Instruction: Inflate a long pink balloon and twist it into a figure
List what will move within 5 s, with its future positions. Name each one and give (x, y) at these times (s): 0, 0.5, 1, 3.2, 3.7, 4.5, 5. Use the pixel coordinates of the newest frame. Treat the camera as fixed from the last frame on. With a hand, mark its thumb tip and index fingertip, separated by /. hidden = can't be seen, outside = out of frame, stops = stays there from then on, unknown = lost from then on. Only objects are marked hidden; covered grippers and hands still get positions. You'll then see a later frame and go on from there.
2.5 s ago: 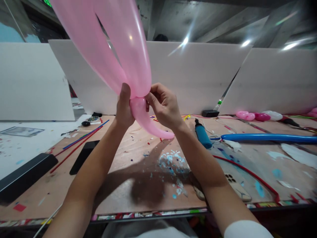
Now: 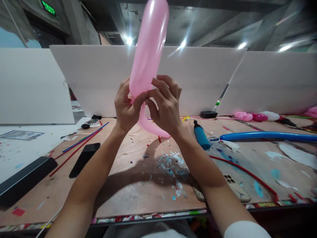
long pink balloon: (148, 63) (153, 69) (156, 68) (181, 114) (184, 114) (116, 70) (116, 69)
left hand: (145, 90)/(138, 89) (151, 102)/(147, 92) (147, 96)/(145, 92) (152, 113)/(156, 107) (154, 115)/(158, 109) (139, 87)/(142, 89) (141, 94)/(144, 91)

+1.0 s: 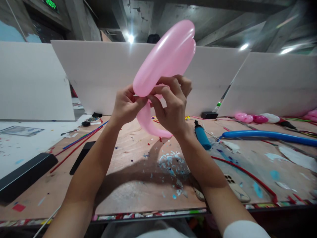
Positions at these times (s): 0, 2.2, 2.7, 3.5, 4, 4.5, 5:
long pink balloon: (161, 66) (184, 114) (187, 114) (120, 67) (120, 66) (125, 86) (106, 86)
left hand: (151, 94)/(148, 90) (154, 112)/(159, 106) (157, 114)/(161, 108) (143, 85)/(146, 88) (145, 93)/(148, 89) (140, 96)/(138, 90) (114, 81)/(115, 91)

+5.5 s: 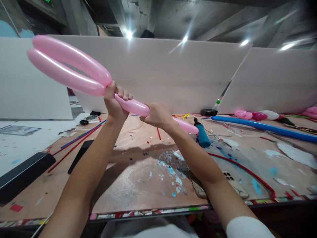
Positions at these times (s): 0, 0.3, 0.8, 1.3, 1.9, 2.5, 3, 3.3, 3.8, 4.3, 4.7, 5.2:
long pink balloon: (99, 83) (101, 83) (101, 80) (95, 82) (106, 84) (110, 87) (111, 86) (111, 87) (112, 85) (107, 83) (124, 92) (126, 89)
left hand: (113, 74)/(116, 95) (119, 78)/(117, 97) (125, 84)/(119, 98) (106, 76)/(109, 88) (122, 81)/(121, 96) (131, 85)/(126, 100) (129, 85)/(124, 99) (131, 84)/(125, 99) (120, 76)/(122, 90) (112, 73)/(116, 94) (137, 107)/(139, 94) (145, 114)/(142, 96)
right hand: (144, 117)/(144, 113) (144, 115)/(143, 112) (146, 115)/(143, 114) (148, 114)/(148, 110) (143, 116)/(142, 112) (140, 118)/(144, 116) (132, 113)/(137, 114) (134, 112)/(137, 114) (136, 116)/(141, 116) (136, 118)/(144, 121) (141, 113)/(143, 120) (148, 107)/(146, 117)

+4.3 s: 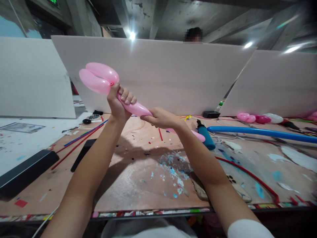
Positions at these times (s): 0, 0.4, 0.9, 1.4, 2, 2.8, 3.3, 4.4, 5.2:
long pink balloon: (111, 83) (128, 92) (131, 89) (117, 81) (108, 77) (134, 87) (120, 75) (128, 90) (120, 89)
left hand: (118, 73)/(120, 94) (141, 108)/(143, 94) (148, 114)/(145, 97) (150, 106)/(142, 96) (152, 98)/(145, 99) (146, 107)/(145, 92) (152, 105)/(141, 100) unknown
right hand: (140, 118)/(147, 121) (144, 113)/(146, 120) (151, 107)/(149, 117) (148, 104)/(151, 115) (148, 108)/(148, 105) (149, 106)/(147, 113) (148, 104)/(147, 105) (149, 97)/(151, 98) (154, 102)/(157, 101)

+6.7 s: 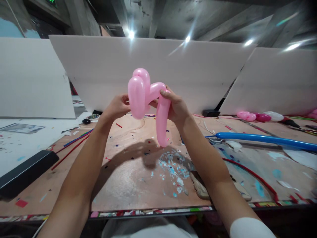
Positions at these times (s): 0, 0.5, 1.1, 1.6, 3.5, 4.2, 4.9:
long pink balloon: (148, 97) (145, 96) (147, 95) (150, 107) (130, 75) (139, 86) (141, 93)
left hand: (145, 109)/(144, 101) (145, 111)/(144, 101) (146, 107)/(139, 77) (150, 108)/(151, 80) (140, 88)/(137, 75) unknown
right hand: (163, 88)/(160, 89) (155, 90)/(152, 89) (154, 90)/(155, 91) (149, 100)/(149, 98) (142, 107)/(147, 87) (143, 103)/(147, 95) (152, 93)/(150, 80)

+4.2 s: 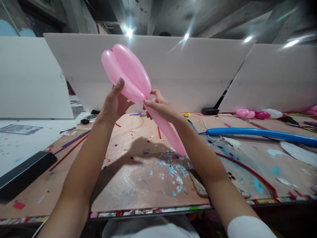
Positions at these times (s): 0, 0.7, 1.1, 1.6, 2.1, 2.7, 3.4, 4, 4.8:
long pink balloon: (136, 85) (139, 92) (135, 88) (137, 92) (138, 92) (137, 86) (126, 80) (106, 66) (106, 67)
right hand: (141, 102)/(145, 94) (150, 92)/(148, 78) (146, 98)/(144, 74) (145, 98)/(145, 90) (147, 96)/(145, 98) (147, 102)/(144, 101) (146, 102)/(142, 107) (136, 116)/(133, 122) (136, 109)/(130, 120)

